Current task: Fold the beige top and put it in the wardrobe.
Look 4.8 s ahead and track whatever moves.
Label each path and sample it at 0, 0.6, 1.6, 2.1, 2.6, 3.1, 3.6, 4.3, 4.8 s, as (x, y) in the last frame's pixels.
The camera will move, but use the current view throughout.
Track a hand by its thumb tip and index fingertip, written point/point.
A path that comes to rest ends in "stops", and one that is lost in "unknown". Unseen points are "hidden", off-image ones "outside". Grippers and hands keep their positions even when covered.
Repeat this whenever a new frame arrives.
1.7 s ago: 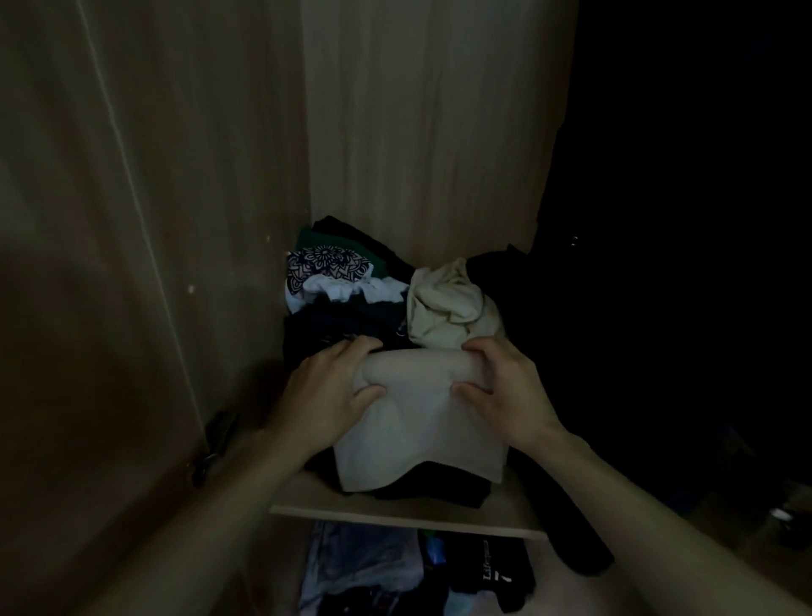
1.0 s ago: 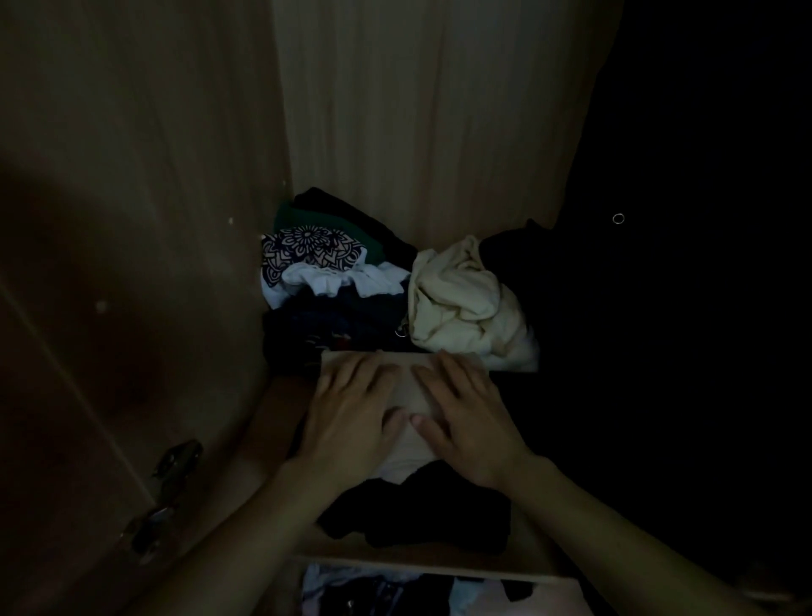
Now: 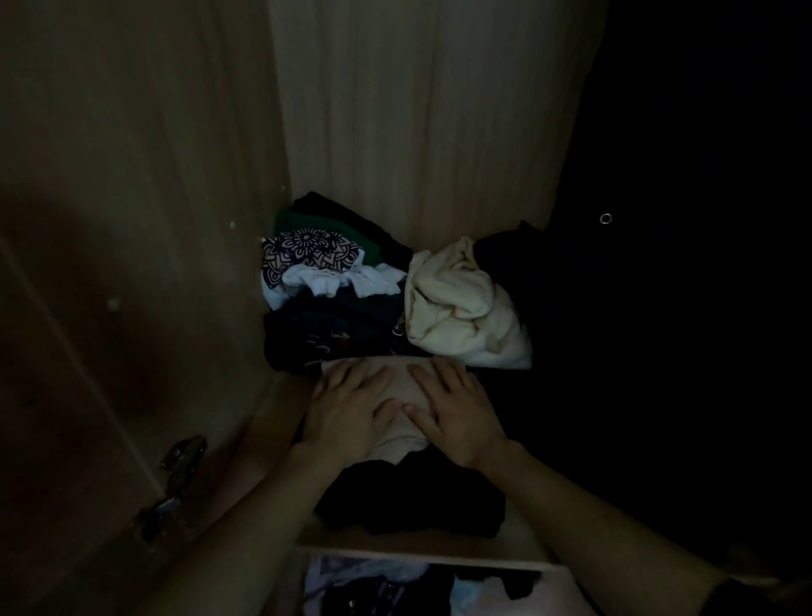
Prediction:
left hand: (394, 403)/(385, 382) (404, 425)/(398, 384) outside unknown
right hand: (408, 401)/(417, 369) (467, 448)/(479, 392) outside unknown

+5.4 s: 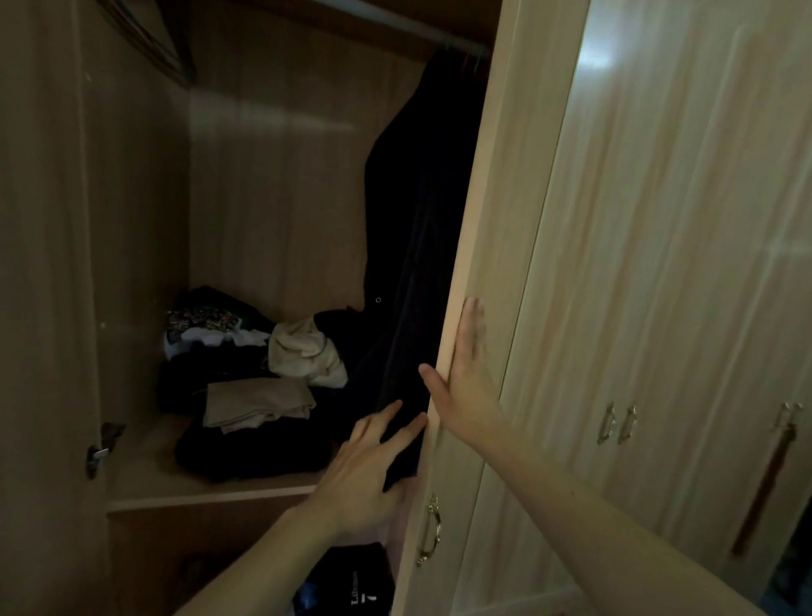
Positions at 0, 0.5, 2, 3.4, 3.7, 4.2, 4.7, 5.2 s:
wooden wardrobe door: (488, 298) (460, 331) (439, 311) (374, 342) stops
wooden wardrobe door: (44, 330) (44, 330) (44, 330) (44, 330) (44, 330) outside outside outside
left hand: (410, 481)/(425, 408) (354, 439)/(369, 378) (296, 393)/(296, 360) (238, 460)/(230, 407) (124, 489)/(110, 433) outside outside outside
right hand: (422, 363)/(475, 299) (365, 349)/(405, 290) (331, 337)/(356, 296) (279, 429)/(283, 383) (173, 470)/(178, 407) outside outside outside

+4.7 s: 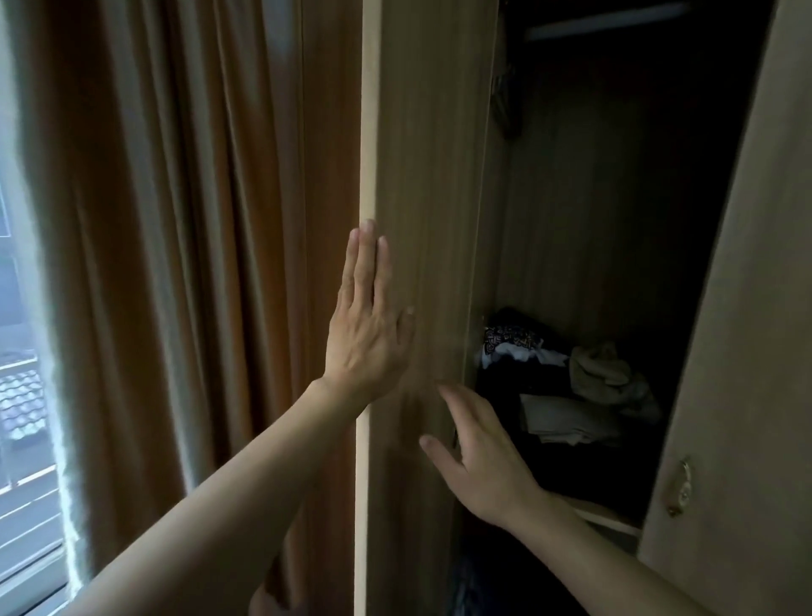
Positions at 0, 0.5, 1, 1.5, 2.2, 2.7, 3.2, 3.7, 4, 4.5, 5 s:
wooden wardrobe door: (419, 305) (420, 329) (435, 349) (478, 355) (593, 355) (624, 341) (622, 338) (597, 319) (592, 319) (590, 312) (581, 309)
left hand: (400, 300)/(372, 242) (399, 309)/(390, 242) (421, 334)/(419, 255) (502, 348)/(496, 274) (669, 341)/(675, 264) (714, 331)/(725, 268) (726, 323)/(751, 273) (708, 320)/(720, 270) (716, 327)/(716, 272) (718, 326)/(704, 277) (704, 328)/(695, 282)
right hand: (422, 431)/(437, 377) (361, 470)/(391, 388) (390, 524)/(408, 439) (452, 515)/(460, 467) (611, 533)/(615, 466) (685, 520)/(681, 458) (682, 506)/(690, 452) (686, 475)/(689, 433) (688, 461)/(688, 424) (687, 447)/(693, 403) (683, 430)/(723, 387)

